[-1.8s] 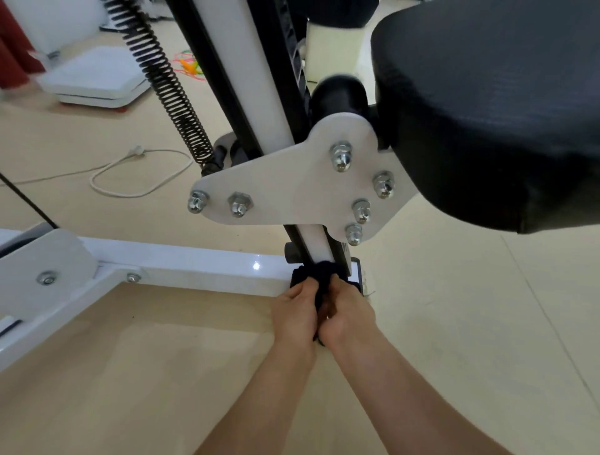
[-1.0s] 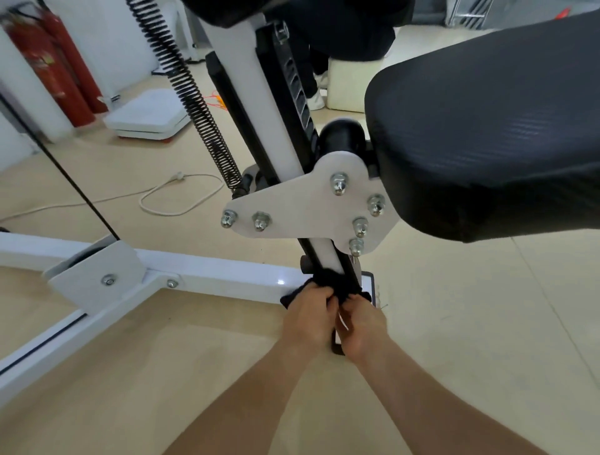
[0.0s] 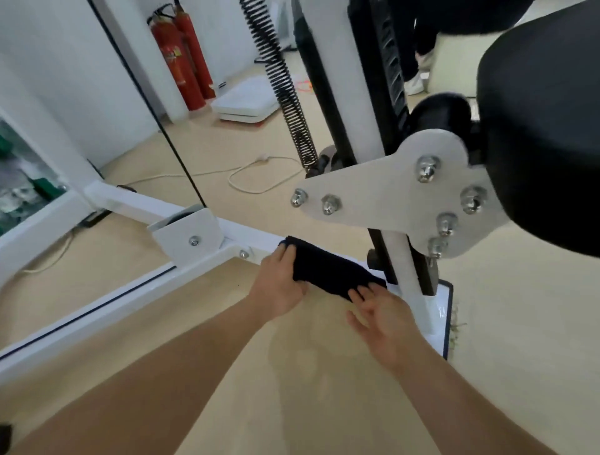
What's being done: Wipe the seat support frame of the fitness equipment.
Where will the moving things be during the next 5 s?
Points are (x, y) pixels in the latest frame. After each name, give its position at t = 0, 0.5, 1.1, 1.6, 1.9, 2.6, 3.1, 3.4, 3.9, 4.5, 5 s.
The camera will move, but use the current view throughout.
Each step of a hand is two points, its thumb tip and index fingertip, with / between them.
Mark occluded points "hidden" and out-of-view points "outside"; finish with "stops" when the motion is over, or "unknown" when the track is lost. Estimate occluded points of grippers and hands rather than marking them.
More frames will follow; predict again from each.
black cleaning cloth: (330, 269) (315, 260) (271, 246) (283, 249) (312, 247) (341, 259) (395, 349) (381, 334) (397, 344) (335, 367) (261, 368)
left hand: (300, 281)/(298, 253) (285, 287)/(303, 246) (271, 281)/(264, 254) (295, 276)/(284, 238) (299, 274)/(308, 264) (333, 278)/(332, 247) (382, 370)/(392, 321) (404, 363)/(410, 325) (397, 373)/(417, 352) (297, 357)/(304, 352) (177, 330)/(187, 350)
right hand: (358, 301)/(356, 287) (335, 309)/(333, 264) (278, 281)/(273, 244) (299, 279)/(301, 241) (310, 284)/(320, 242) (358, 320)/(356, 278) (431, 401)/(423, 347) (415, 379)/(413, 334) (435, 379)/(423, 363) (357, 323)/(361, 342) (313, 333)/(312, 335)

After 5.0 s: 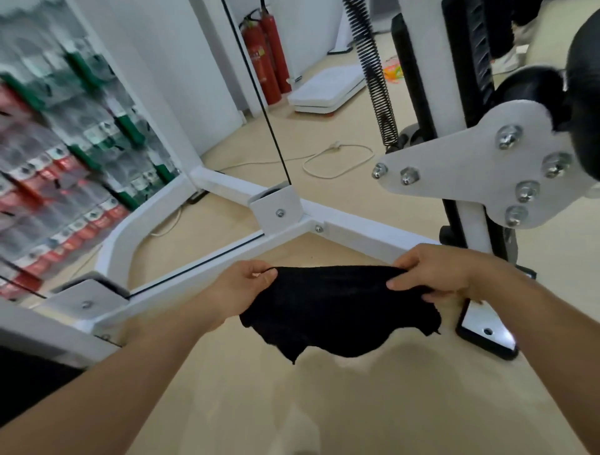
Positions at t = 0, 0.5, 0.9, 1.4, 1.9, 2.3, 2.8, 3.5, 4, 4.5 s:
black cleaning cloth: (339, 308) (267, 302) (219, 256) (226, 261) (189, 276) (219, 260) (184, 278) (170, 289) (253, 251) (275, 237)
left hand: (276, 271)/(283, 287) (205, 273)/(208, 288) (186, 214)/(191, 215) (265, 247)/(259, 231) (233, 263)/(220, 257) (259, 242)/(257, 220) (190, 283)/(181, 268) (157, 305)/(155, 279) (250, 254)/(244, 233) (268, 254)/(272, 231)
right hand: (385, 286)/(384, 288) (314, 252)/(314, 254) (252, 236)/(247, 231) (263, 255)/(262, 238) (234, 270)/(225, 243) (255, 261)/(261, 242) (208, 291)/(195, 263) (184, 290)/(175, 264) (268, 274)/(263, 252) (280, 236)/(283, 233)

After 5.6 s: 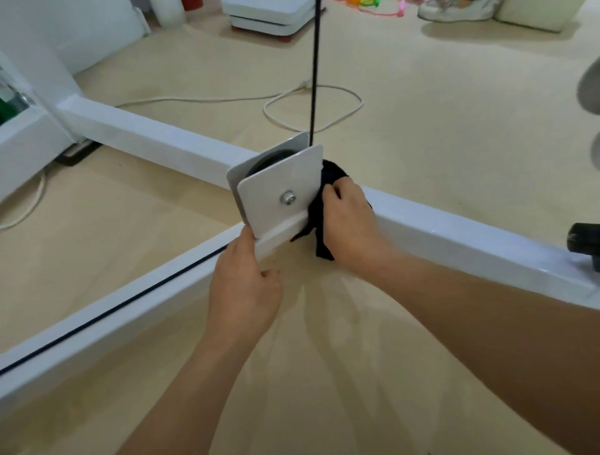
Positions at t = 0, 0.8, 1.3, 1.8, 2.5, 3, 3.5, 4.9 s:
black cleaning cloth: (324, 199) (494, 240) (584, 367) outside outside outside hidden hidden
left hand: (265, 272)/(266, 224) (397, 329)/(421, 319) (524, 358)/(557, 359) outside outside unknown
right hand: (328, 220)/(329, 200) (487, 281)/(509, 226) outside outside/(593, 293) outside outside unknown

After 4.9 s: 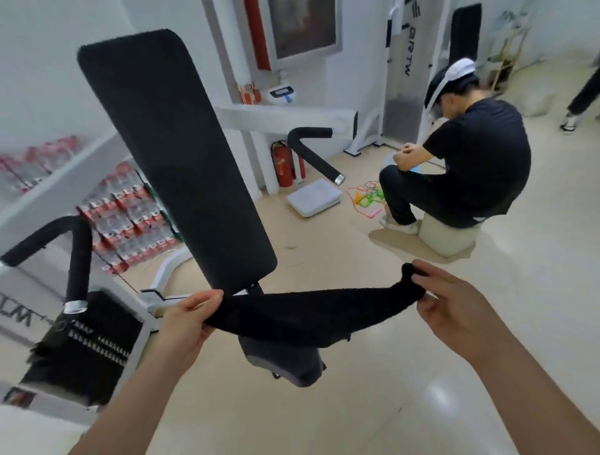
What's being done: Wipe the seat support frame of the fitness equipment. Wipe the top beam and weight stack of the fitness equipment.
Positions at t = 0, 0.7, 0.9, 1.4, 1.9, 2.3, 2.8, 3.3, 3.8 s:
black cleaning cloth: (314, 314) (321, 190) (318, 149) (311, 105) (284, 115) (295, 110) (336, 114) (325, 120) (286, 121)
left hand: (222, 298)/(226, 297) (235, 231)/(244, 227) (235, 174)/(243, 169) (267, 104)/(258, 100) (294, 91)/(285, 85) (317, 95)/(299, 98) (349, 124)/(327, 113) (317, 106)/(301, 110) (280, 112)/(274, 117)
right hand: (411, 278)/(408, 263) (388, 130)/(389, 132) (363, 82)/(364, 78) (316, 64)/(320, 52) (282, 113)/(278, 109) (296, 114)/(291, 109) (337, 109)/(335, 116) (308, 107)/(307, 117) (271, 109)/(271, 124)

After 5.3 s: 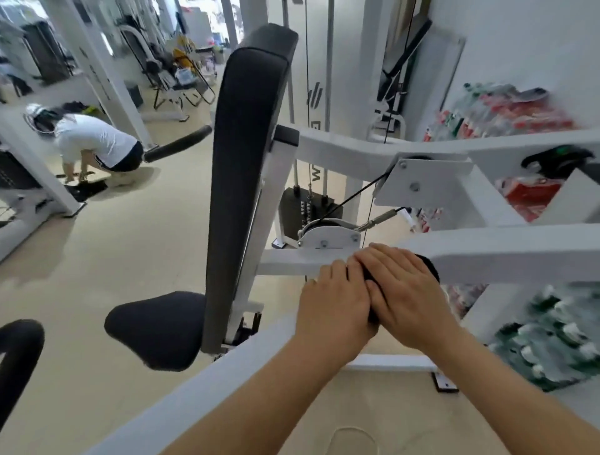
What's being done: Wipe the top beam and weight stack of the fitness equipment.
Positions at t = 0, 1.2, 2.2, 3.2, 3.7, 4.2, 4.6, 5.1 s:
black cleaning cloth: (375, 281) (541, 244) (582, 292) (511, 233) (461, 189) (528, 232) (549, 241) outside
left hand: (366, 323)/(347, 281) (490, 265)/(514, 241) (575, 219)/(544, 221) (518, 217)/(516, 216) (464, 205)/(460, 195) (501, 243)/(493, 247) (550, 274)/(529, 246) outside
right hand: (367, 274)/(360, 257) (520, 270)/(545, 252) outside (513, 203)/(509, 206) (460, 174)/(468, 178) (528, 251)/(523, 255) (580, 225)/(572, 227) outside

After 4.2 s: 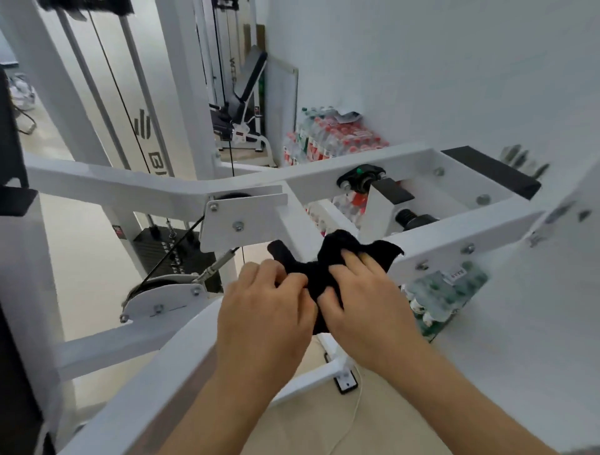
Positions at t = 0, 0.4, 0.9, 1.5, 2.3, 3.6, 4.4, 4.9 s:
black cleaning cloth: (326, 267) (352, 264) (430, 233) (445, 227) (394, 270) (510, 219) (507, 224) (484, 173)
left hand: (300, 290)/(300, 290) (353, 303)/(337, 275) (445, 264)/(421, 236) (427, 257)/(428, 235) (401, 274)/(412, 219) (489, 242)/(504, 196) (499, 217)/(495, 202) (461, 178)/(455, 198)
right hand: (328, 288)/(333, 286) (370, 245)/(369, 243) (446, 221)/(433, 212) (458, 233)/(475, 217) (417, 230)/(398, 245) (497, 207)/(538, 206) (523, 196)/(529, 179) (500, 143)/(517, 126)

